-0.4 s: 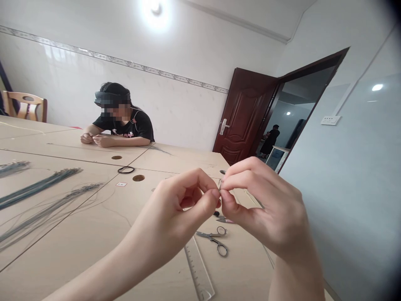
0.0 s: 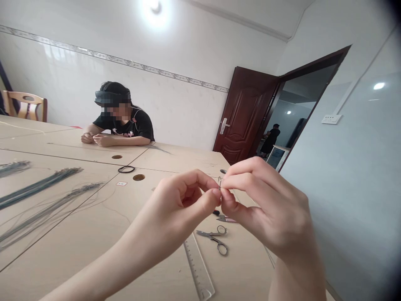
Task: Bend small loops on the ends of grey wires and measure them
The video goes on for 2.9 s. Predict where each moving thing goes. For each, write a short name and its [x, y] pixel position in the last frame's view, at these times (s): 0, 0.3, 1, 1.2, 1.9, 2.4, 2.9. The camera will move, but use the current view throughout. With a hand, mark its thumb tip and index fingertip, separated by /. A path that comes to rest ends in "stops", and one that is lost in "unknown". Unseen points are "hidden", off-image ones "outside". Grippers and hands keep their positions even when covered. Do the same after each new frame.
thin grey wire with looped end: [220, 187] [220, 187] [221, 186] [222, 187] [222, 182] [231, 167] [214, 179]
left hand: [220, 189]/[222, 204] [217, 189]/[216, 204] [221, 190]/[220, 205] [219, 192]/[221, 205] [212, 195]/[217, 208] [220, 265]/[214, 289] [215, 185]/[217, 196]
right hand: [222, 191]/[227, 200] [222, 190]/[225, 199] [229, 196]/[226, 196] [228, 196]/[228, 202] [230, 185]/[228, 194] [239, 167]/[236, 173] [220, 183]/[219, 189]

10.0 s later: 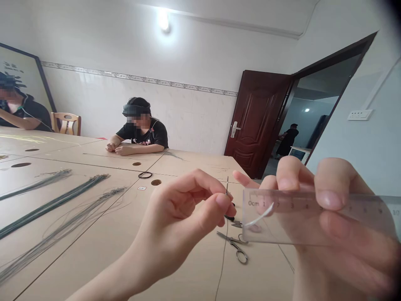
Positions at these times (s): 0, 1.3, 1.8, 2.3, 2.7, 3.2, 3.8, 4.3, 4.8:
thin grey wire with looped end: [227, 189] [239, 200] [240, 200] [239, 201] [242, 213] [230, 186] [240, 198] [242, 201] [237, 196]
clear plastic ruler: [323, 219] [313, 222] [313, 224] [315, 226] [316, 227] [332, 209] [298, 130] [297, 125] [308, 138]
left hand: [229, 193]/[226, 210] [222, 212]/[233, 225] [220, 213]/[238, 224] [218, 211]/[234, 222] [219, 218]/[231, 231] [220, 189]/[222, 202] [239, 201]/[240, 216] [243, 201]/[247, 222] [232, 202]/[234, 216]
right hand: [323, 214]/[335, 216] [312, 222]/[320, 223] [314, 220]/[321, 218] [312, 218]/[325, 220] [319, 224]/[325, 219] [313, 187]/[330, 209] [248, 181]/[243, 199] [245, 184]/[243, 205] [258, 177]/[245, 191]

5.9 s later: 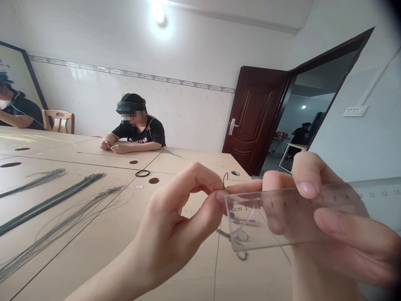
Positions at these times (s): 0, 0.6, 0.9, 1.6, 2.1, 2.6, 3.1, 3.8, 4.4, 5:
thin grey wire with looped end: [224, 183] [232, 189] [234, 191] [234, 193] [235, 194] [235, 195] [235, 196] [235, 196] [198, 167] [206, 168]
clear plastic ruler: hidden [313, 215] [314, 216] [314, 219] [315, 221] [314, 222] [314, 223] [314, 222] [208, 180] [213, 203]
left hand: [219, 190]/[220, 204] [221, 201]/[223, 213] [225, 204]/[226, 213] [228, 206]/[232, 219] [227, 207]/[229, 221] [227, 211]/[234, 222] [224, 212]/[232, 223] [225, 213]/[231, 225] [198, 176]/[209, 189] [202, 180]/[211, 195]

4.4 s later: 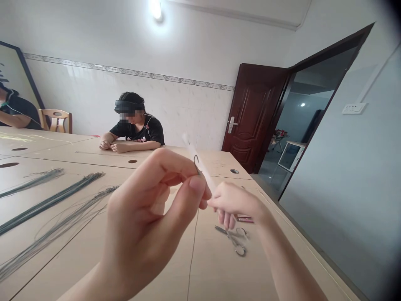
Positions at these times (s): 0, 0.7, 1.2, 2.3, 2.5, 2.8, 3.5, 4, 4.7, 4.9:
thin grey wire with looped end: [197, 166] [205, 166] [215, 174] [223, 182] [223, 181] [225, 182] [229, 188] [230, 195] [235, 202] [235, 202]
clear plastic ruler: [207, 178] [212, 202] [216, 225] stops
left hand: [196, 175]/[208, 188] [201, 178]/[210, 194] [208, 188]/[212, 196] [220, 192]/[219, 201] [218, 191]/[217, 201] [214, 190]/[215, 197] [216, 192]/[223, 201] [231, 193]/[231, 213] [225, 206]/[229, 216] [226, 207]/[233, 216]

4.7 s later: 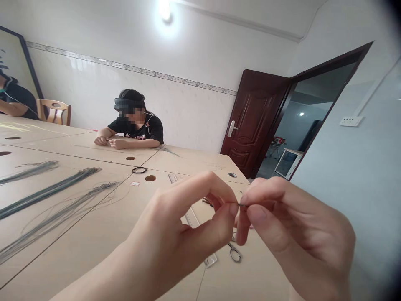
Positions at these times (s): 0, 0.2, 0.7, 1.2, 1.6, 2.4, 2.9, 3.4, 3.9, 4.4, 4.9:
thin grey wire with looped end: [240, 205] [240, 205] [243, 203] [242, 210] [246, 214] [247, 215] stops
left hand: [229, 208]/[233, 220] [229, 209]/[238, 219] [225, 209]/[237, 224] [224, 217]/[239, 230] [229, 215]/[240, 221] [239, 219]/[250, 234] [235, 222]/[244, 238] [236, 220]/[252, 237] [236, 223]/[251, 242] [236, 221]/[250, 240] [237, 221]/[248, 237]
right hand: [247, 204]/[241, 217] [246, 207]/[242, 220] [256, 205]/[241, 197] [247, 199]/[243, 224] [250, 203]/[254, 233] [250, 208]/[257, 235] [248, 208]/[254, 232] stops

